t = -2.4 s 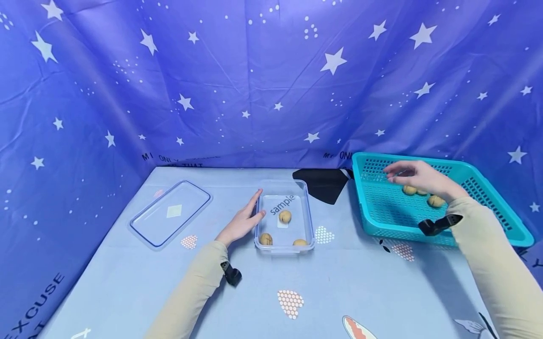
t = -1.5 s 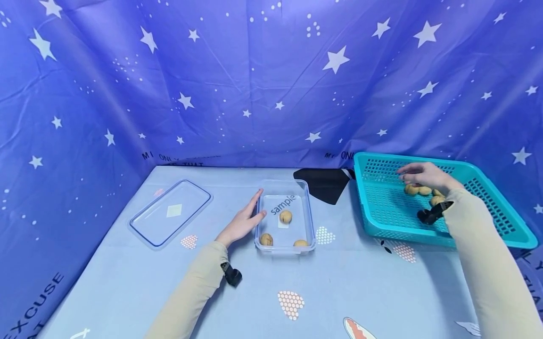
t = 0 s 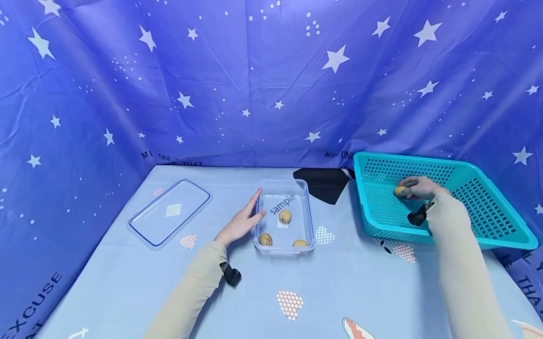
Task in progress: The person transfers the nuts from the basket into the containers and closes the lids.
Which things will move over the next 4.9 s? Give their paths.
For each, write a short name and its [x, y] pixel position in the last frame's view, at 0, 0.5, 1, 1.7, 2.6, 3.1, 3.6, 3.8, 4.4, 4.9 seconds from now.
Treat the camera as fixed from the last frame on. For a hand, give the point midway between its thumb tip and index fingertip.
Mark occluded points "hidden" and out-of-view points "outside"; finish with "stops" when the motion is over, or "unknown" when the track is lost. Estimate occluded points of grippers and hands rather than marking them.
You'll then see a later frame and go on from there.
walnut: [400, 191] [394, 184] [387, 173] [365, 165] [323, 184] [307, 198] [293, 216] [290, 220] [281, 239] [281, 239]
right hand: [407, 189] [401, 182] [392, 171] [370, 163] [327, 184] [311, 199] [298, 217] [294, 221] [292, 220] [298, 212]

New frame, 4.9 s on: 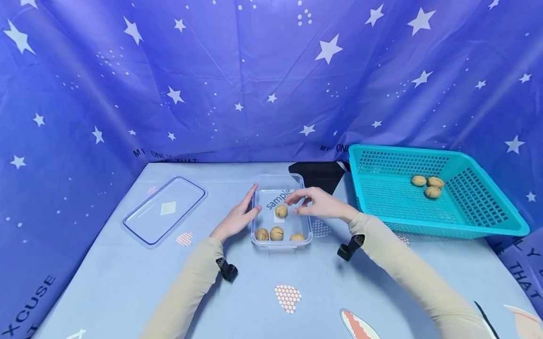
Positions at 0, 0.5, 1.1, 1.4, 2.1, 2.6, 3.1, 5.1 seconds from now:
walnut: [433, 192] [433, 192] [433, 192] [433, 192] [433, 192] [433, 192] [433, 192] [407, 195]
right hand: [294, 207] [315, 183] [339, 170] [354, 162] [377, 155] [392, 155] [401, 160] [412, 194]

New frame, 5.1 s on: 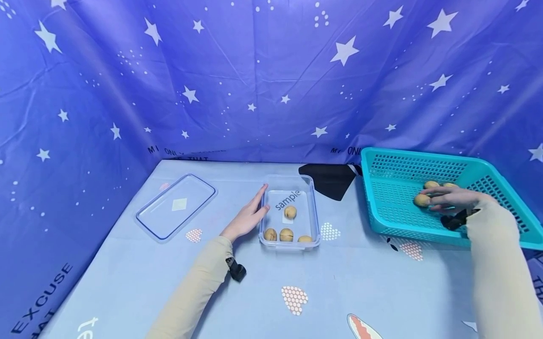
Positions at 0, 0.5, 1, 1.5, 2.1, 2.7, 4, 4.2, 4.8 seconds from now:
walnut: [422, 201] [424, 200] [423, 191] [412, 182] [394, 178] [367, 182] [314, 212] [313, 216] [294, 226]
right hand: [427, 200] [428, 199] [428, 189] [417, 180] [396, 175] [370, 180] [316, 214] [314, 216] [320, 212]

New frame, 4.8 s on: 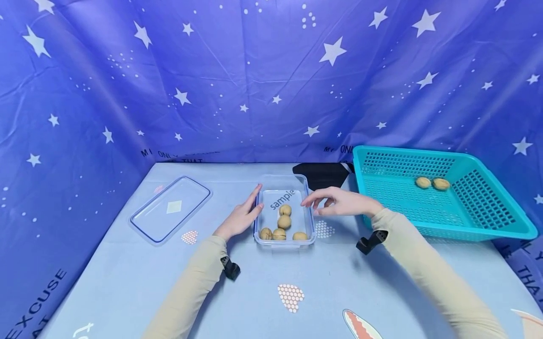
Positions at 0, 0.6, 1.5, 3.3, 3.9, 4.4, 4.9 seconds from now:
walnut: [423, 183] [423, 183] [423, 183] [423, 183] [420, 182] [417, 182] [402, 187]
right hand: [313, 210] [332, 196] [367, 181] unknown

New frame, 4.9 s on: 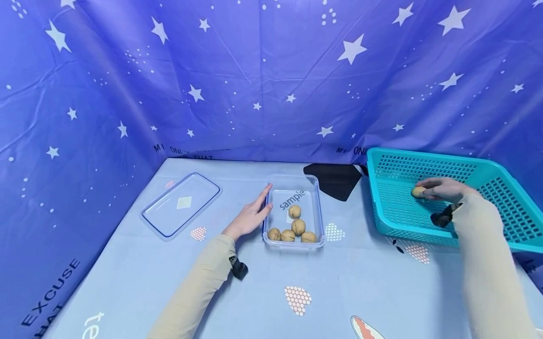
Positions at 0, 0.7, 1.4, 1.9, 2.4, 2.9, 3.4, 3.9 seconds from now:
walnut: [418, 192] [411, 182] [406, 174] [397, 171] [383, 173] [364, 181] [343, 193] [322, 198]
right hand: [426, 191] [415, 180] [413, 170] [404, 168] [388, 170] [368, 179] [347, 191] [325, 197]

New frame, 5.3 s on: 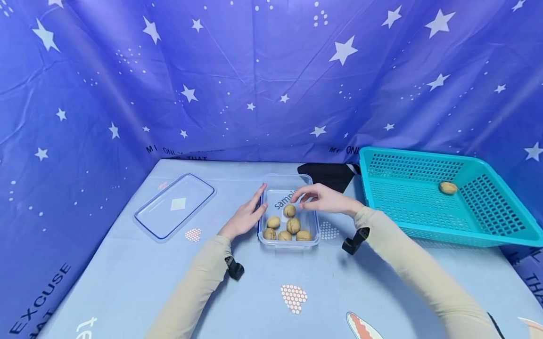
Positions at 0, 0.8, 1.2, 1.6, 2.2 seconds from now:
right hand: [300, 205] [326, 194] [343, 186] [362, 174] [394, 160]

